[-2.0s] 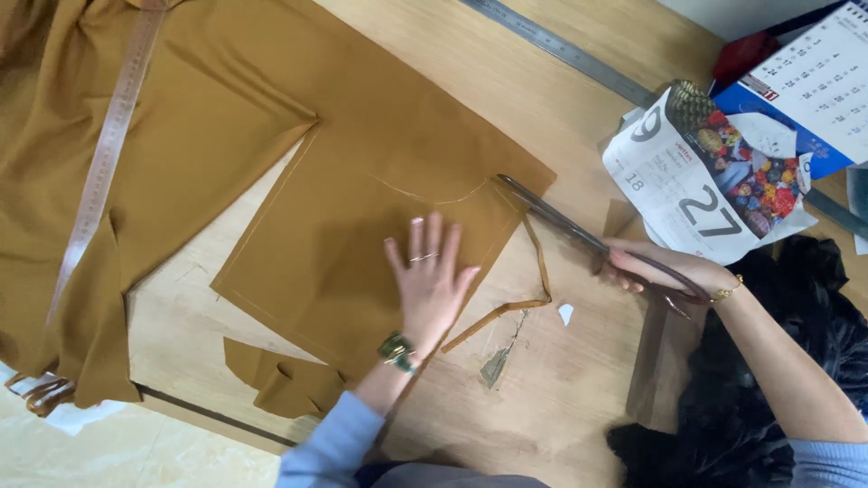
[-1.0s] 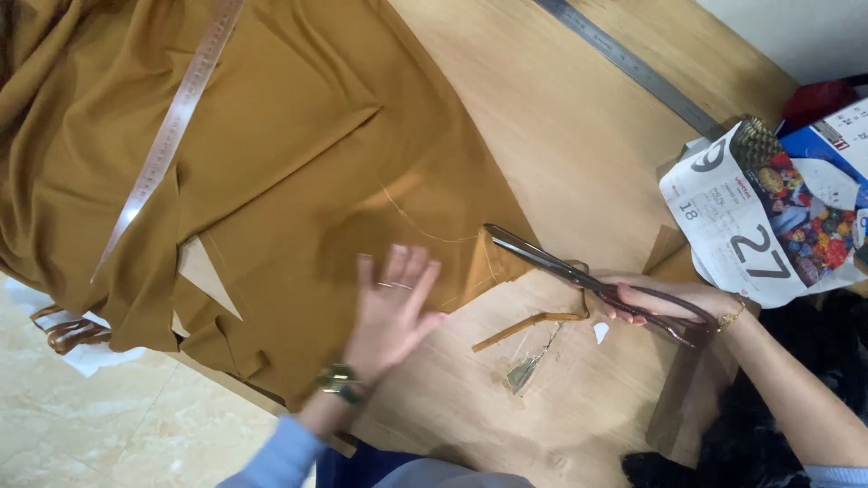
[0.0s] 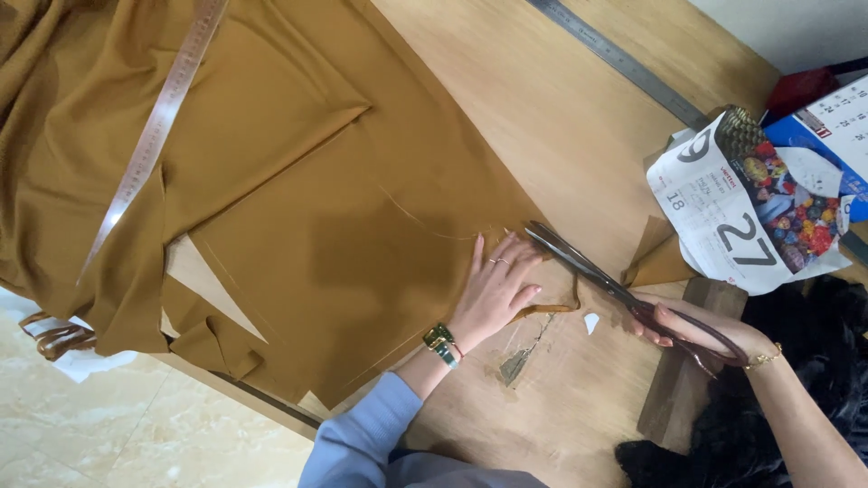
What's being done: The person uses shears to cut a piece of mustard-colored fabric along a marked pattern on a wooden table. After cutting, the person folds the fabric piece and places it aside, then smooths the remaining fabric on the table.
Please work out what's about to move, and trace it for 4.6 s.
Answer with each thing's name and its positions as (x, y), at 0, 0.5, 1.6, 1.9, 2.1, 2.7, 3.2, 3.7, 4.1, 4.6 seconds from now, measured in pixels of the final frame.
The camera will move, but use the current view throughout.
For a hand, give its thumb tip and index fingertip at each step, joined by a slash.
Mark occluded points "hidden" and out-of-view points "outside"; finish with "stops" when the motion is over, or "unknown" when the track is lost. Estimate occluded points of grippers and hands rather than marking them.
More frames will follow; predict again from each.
large tailor's shears: (624, 296) (622, 302) (615, 311) (621, 316) (618, 316) (584, 308) (562, 309) (560, 311) (606, 258) (579, 207)
large mustard fabric: (190, 136) (152, 140) (182, 131) stops
left hand: (537, 284)/(537, 257) (292, 123)/(285, 115) (499, 252)/(495, 232) (513, 259)/(507, 234) (509, 271)/(500, 250) (498, 259)/(503, 251) stops
right hand: (657, 306)/(639, 340) (652, 316)/(637, 345) (648, 327)/(610, 347) (651, 331)/(610, 350) (654, 334)/(595, 333) (627, 333)/(583, 348) (574, 325)/(551, 307) (565, 333)/(552, 306) (631, 288)/(593, 254) (615, 221)/(583, 210)

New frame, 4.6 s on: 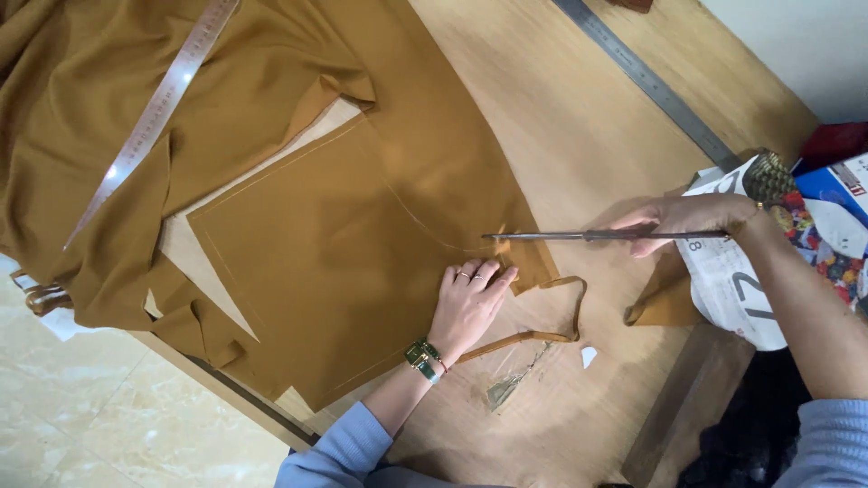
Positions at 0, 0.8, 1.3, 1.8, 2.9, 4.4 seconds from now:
large tailor's shears: (594, 236) (629, 277) (594, 233) (596, 230) (568, 252) (531, 284)
left hand: (501, 285)/(512, 269) (497, 277)/(501, 273) (502, 283)/(508, 276) (500, 283)/(508, 277) (501, 287)/(509, 279) (516, 322)/(520, 282)
right hand: (630, 256)/(597, 240) (659, 301)/(619, 278) (634, 255)/(599, 238) (632, 254)/(598, 236) (596, 280)/(560, 261) (523, 297)/(536, 304)

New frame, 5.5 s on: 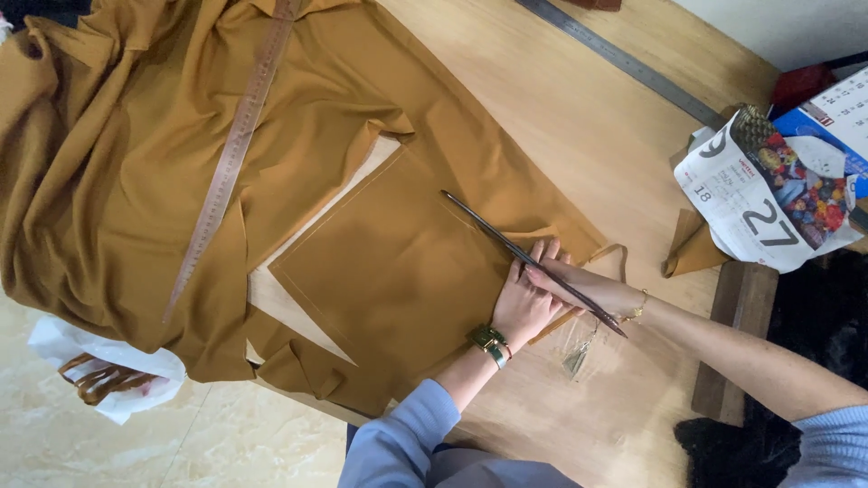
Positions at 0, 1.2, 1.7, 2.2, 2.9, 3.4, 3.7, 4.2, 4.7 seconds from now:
large tailor's shears: (523, 256) (481, 225) (469, 216) (465, 214) (454, 213) (460, 213) (460, 213) (520, 290) (599, 365)
mustard fabric pattern panel: (400, 271) (401, 272) (398, 270) (393, 269) (413, 280) stops
left hand: (574, 296)/(570, 254) (569, 294)/(559, 289) (568, 295)/(557, 283) (565, 310)/(560, 280) (406, 206)/(378, 173) (406, 205)/(379, 173) (405, 204)/(379, 172) (405, 217)/(379, 185) (405, 418)/(390, 387)
right hand: (518, 268)/(525, 282) (476, 230)/(490, 250) (463, 228)/(480, 243) (462, 222)/(476, 237) (462, 228)/(467, 230) (467, 228)/(471, 231) (465, 230)/(469, 232) (522, 312)/(523, 297) (589, 395)/(613, 373)

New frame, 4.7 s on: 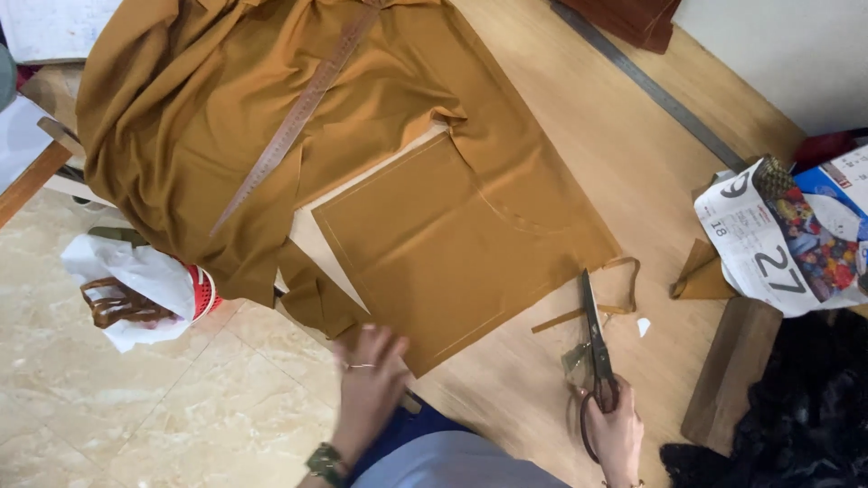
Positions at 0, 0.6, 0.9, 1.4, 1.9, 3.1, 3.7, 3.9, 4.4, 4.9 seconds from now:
large mustard fabric: (258, 122) (255, 95) (279, 65) stops
mustard fabric pattern panel: (437, 255) (437, 255) (433, 256) (477, 284) (459, 281) (442, 279) (487, 285) (481, 277) (479, 287) (475, 297)
irregular mustard fabric scrap: (319, 298) (290, 184) (315, 142) stops
small folded mustard fabric piece: (701, 274) (701, 274) (701, 274) (701, 274) (700, 278) (512, 248) (512, 248) (512, 248) (512, 248) hidden
left hand: (406, 372)/(400, 337) (294, 133)/(292, 119) (412, 263)/(441, 240) (486, 336)/(516, 303) (466, 326)/(490, 292) (391, 241)/(383, 207) (477, 280)/(481, 274) (451, 247)/(446, 230) (463, 263)/(461, 236) (501, 285)/(522, 263)
right hand: (585, 391)/(610, 377) (588, 384)/(622, 364) (583, 381)/(619, 369) (688, 304)/(702, 319) (685, 285)/(697, 306) (488, 349)/(527, 355) (460, 321)/(477, 312) (395, 317)/(409, 308) (430, 373)/(442, 332) (514, 322)/(511, 331)

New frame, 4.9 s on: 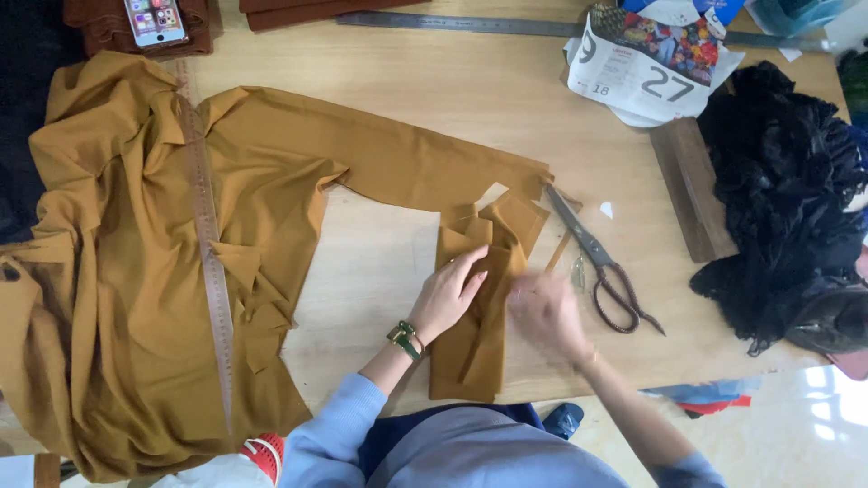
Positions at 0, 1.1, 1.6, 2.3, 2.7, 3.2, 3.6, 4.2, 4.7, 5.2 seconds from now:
mustard fabric pattern panel: (475, 298) (481, 285) (487, 298) (480, 300) (480, 307) (480, 299) (490, 301) (520, 166) outside outside
left hand: (486, 277)/(488, 246) (461, 242)/(454, 233) (460, 285)/(469, 253) (472, 275)/(461, 237) (481, 280)/(478, 260) (464, 305)/(472, 295) (477, 306)/(473, 296) (434, 283)/(440, 276) (439, 279)/(439, 275) (297, 368)/(291, 354)
right hand: (518, 295)/(521, 302) (490, 252)/(491, 245) (505, 271)/(511, 235) (489, 276)/(491, 257) (487, 310)/(481, 257) (490, 298)/(487, 266) (502, 323)/(497, 296) (514, 176)/(499, 160) (432, 169)/(428, 131) (270, 324)/(246, 282)

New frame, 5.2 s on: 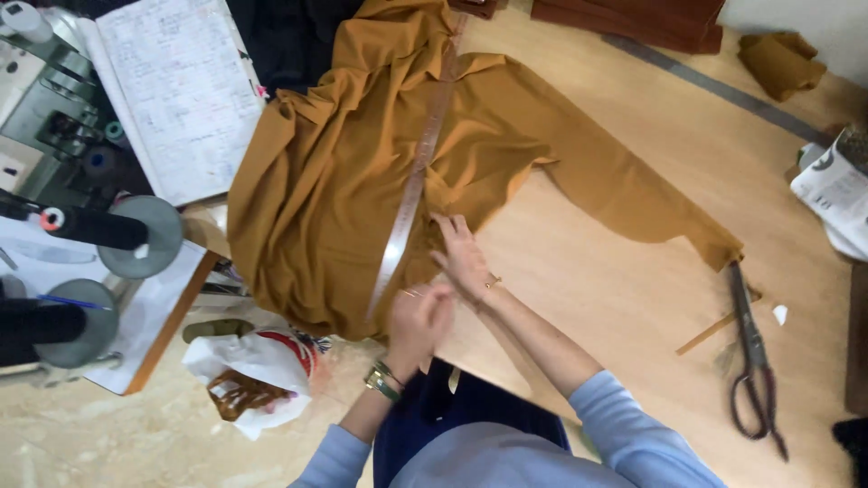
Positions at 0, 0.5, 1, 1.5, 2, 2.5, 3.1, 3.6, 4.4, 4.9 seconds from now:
translucent curved ruler: (422, 163) (422, 163) (422, 163) (422, 163) (422, 163) (422, 163) (422, 163) (422, 163) (487, 205) (756, 301)
irregular mustard fabric scrap: (441, 217) (671, 316) (600, 320) (640, 287) (609, 306) (406, 355) (215, 402) (234, 393) (234, 393) hidden
thin mustard fabric strip: (712, 328) (712, 328) (683, 282) (709, 280) hidden hidden hidden hidden hidden hidden
tiny mustard fabric sliver: hidden (520, 231) (596, 253) hidden hidden hidden hidden hidden hidden hidden
left hand: (452, 303)/(455, 289) (448, 292)/(447, 267) (586, 298)/(582, 259) (644, 319)/(674, 265) (632, 310)/(665, 262) (498, 357)/(484, 352) (172, 428)/(192, 432) (230, 341)/(217, 335) (492, 248)/(480, 255) (535, 289)/(538, 251)
right hand: (431, 258)/(434, 213) (669, 338)/(677, 318) (616, 315)/(633, 293) (705, 370)/(751, 356) (650, 288)/(654, 264) (598, 332)/(599, 321) (545, 320)/(546, 318) (483, 320)/(483, 307) (530, 242)/(513, 230) (744, 304)/(763, 283)

